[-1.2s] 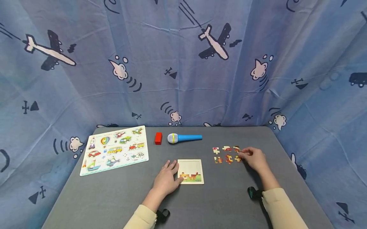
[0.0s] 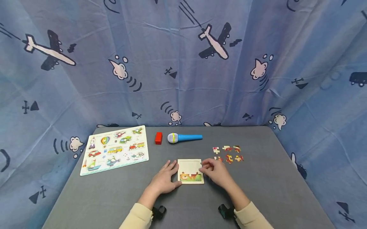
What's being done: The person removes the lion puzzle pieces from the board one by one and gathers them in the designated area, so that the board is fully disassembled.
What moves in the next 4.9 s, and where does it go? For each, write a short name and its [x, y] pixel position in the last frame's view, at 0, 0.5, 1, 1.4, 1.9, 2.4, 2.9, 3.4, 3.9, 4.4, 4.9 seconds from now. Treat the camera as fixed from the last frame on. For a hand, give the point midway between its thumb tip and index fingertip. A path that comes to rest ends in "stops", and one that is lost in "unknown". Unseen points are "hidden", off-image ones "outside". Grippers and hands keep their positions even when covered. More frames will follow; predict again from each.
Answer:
orange and green jigsaw corner piece: [183, 177] [183, 177] [182, 176] [184, 176] [183, 177] [199, 169] [219, 171] stops
right hand: [206, 167] [190, 173] [189, 177] [189, 176] [188, 173] [206, 166] [225, 169] [226, 167] [217, 164] [201, 170] [195, 176]

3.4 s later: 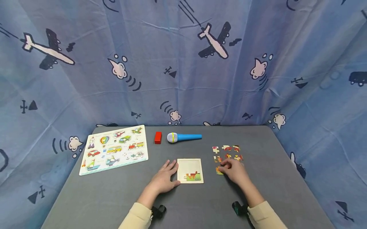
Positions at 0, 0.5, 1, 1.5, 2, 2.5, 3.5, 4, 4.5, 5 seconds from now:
green and orange jigsaw edge piece: [190, 177] [190, 177] [190, 177] [189, 177] [190, 177] [191, 177] [229, 167] [231, 169] stops
right hand: [226, 166] [217, 163] [200, 169] [195, 175] [195, 178] [196, 176] [237, 164] [239, 167] [236, 161] [222, 162]

